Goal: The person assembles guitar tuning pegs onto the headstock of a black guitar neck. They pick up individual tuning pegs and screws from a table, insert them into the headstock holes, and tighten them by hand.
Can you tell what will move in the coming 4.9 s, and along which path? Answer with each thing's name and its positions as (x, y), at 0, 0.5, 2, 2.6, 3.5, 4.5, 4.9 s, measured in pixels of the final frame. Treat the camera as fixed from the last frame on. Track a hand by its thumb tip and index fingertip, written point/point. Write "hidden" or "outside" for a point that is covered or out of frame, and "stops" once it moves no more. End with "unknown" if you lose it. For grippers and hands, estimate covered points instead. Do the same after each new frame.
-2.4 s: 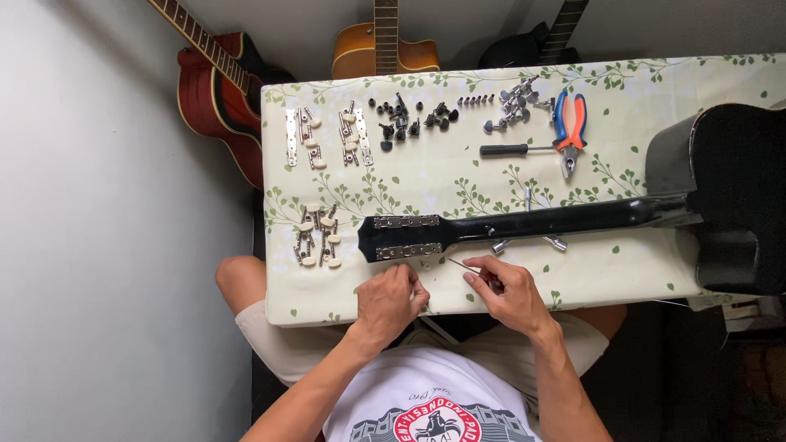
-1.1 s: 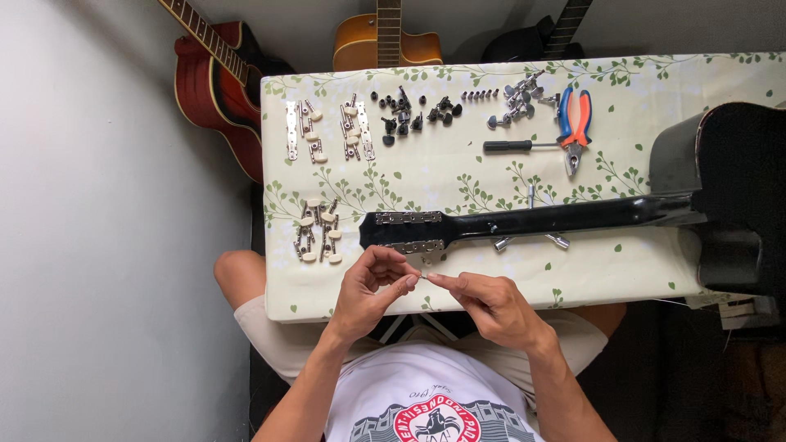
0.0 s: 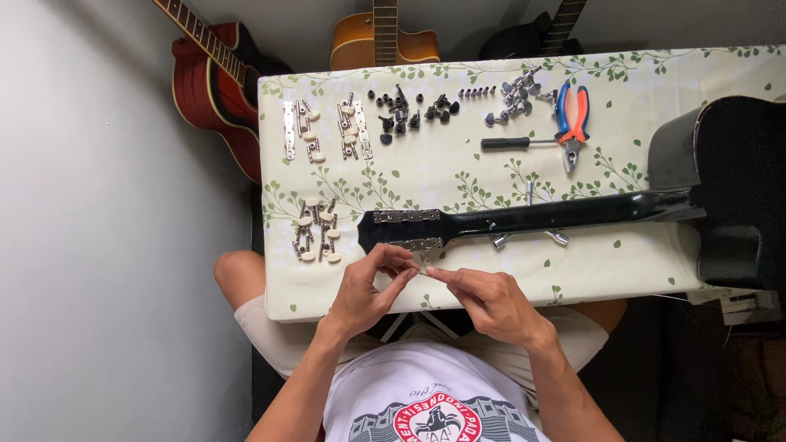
left hand: (413, 272)/(412, 256) (414, 270)/(405, 258) (389, 223)/(388, 204) (385, 221)/(388, 207) (384, 221)/(386, 204) (381, 226)/(381, 212) (381, 228)/(379, 215)
right hand: (455, 285)/(427, 273) (447, 286)/(414, 267) (454, 282)/(427, 268) (450, 276)/(422, 265) (447, 274)/(419, 262) (397, 221)/(419, 227) (391, 226)/(402, 229)

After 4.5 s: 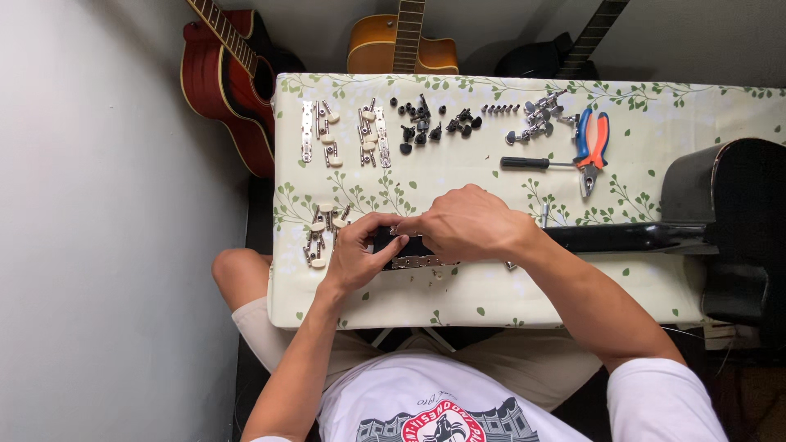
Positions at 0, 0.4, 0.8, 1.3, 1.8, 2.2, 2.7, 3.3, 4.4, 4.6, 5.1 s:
left hand: (403, 239)/(405, 224) (403, 240)/(402, 227) (401, 241)/(401, 225) (397, 236)/(398, 233) (402, 238)/(405, 228) (400, 243)/(402, 224) (399, 244)/(402, 222) (387, 233)/(397, 217) (392, 235)/(398, 217) stops
right hand: (426, 237)/(447, 245) (420, 242)/(429, 246) (427, 234)/(431, 241) (410, 231)/(402, 230) (426, 227)/(421, 233) (422, 228)/(420, 232) (413, 238)/(416, 225) (418, 231)/(430, 224) (411, 236)/(435, 226) (431, 236)/(431, 229) (419, 242)/(429, 227)

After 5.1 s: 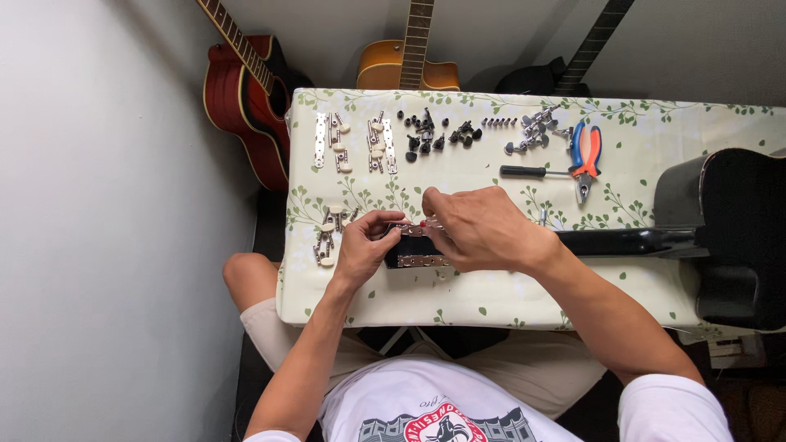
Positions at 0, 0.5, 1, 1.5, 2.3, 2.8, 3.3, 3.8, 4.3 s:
small red-handled screwdriver: (425, 223) (425, 224) (423, 224) (430, 224) (464, 289) (427, 292) (428, 296) (438, 292) (432, 289)
left hand: (401, 233)/(406, 214) (401, 233)/(405, 214) (400, 233)/(403, 210) (402, 233)/(405, 211) (401, 273)/(406, 268) (398, 281)/(403, 277) stops
right hand: (427, 232)/(436, 218) (424, 233)/(436, 221) (431, 230)/(440, 227) (436, 214)/(453, 220) (452, 273)/(451, 276) (426, 281)/(423, 284) (431, 281)/(435, 286) (438, 276)/(436, 279) (438, 278)/(436, 282)

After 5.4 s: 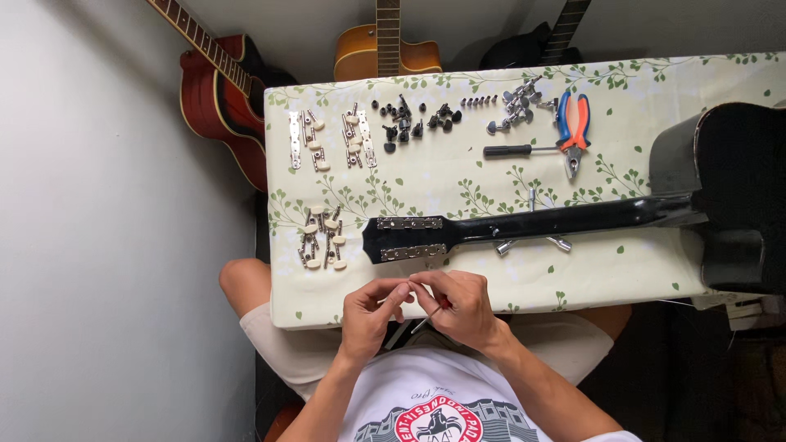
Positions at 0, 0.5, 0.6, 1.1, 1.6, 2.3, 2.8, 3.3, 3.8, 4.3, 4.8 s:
small red-handled screwdriver: (432, 316) (447, 317) (446, 317) (438, 297) (440, 297) hidden hidden hidden hidden hidden hidden
tiny silver screw: (409, 282) (417, 287) (416, 287) (402, 272) (403, 272) (412, 273) (454, 245) (474, 236) (466, 227) (445, 220) (437, 220)
left hand: (408, 287)/(411, 280) (417, 288)/(419, 284) (415, 288)/(415, 284) (394, 272)/(399, 270) (398, 274)/(401, 270) (408, 277)/(413, 278) (420, 232)/(420, 218) (430, 226)/(429, 215) (429, 228)/(431, 216) stops
right hand: (417, 282)/(412, 282) (425, 288)/(420, 289) (423, 288)/(417, 290) (441, 293)/(410, 269) (442, 293)/(410, 271) (448, 300)/(418, 275) (483, 272)/(458, 247) (501, 263)/(479, 240) (495, 249)/(471, 232) (485, 230)/(461, 230) (478, 230)/(462, 235)

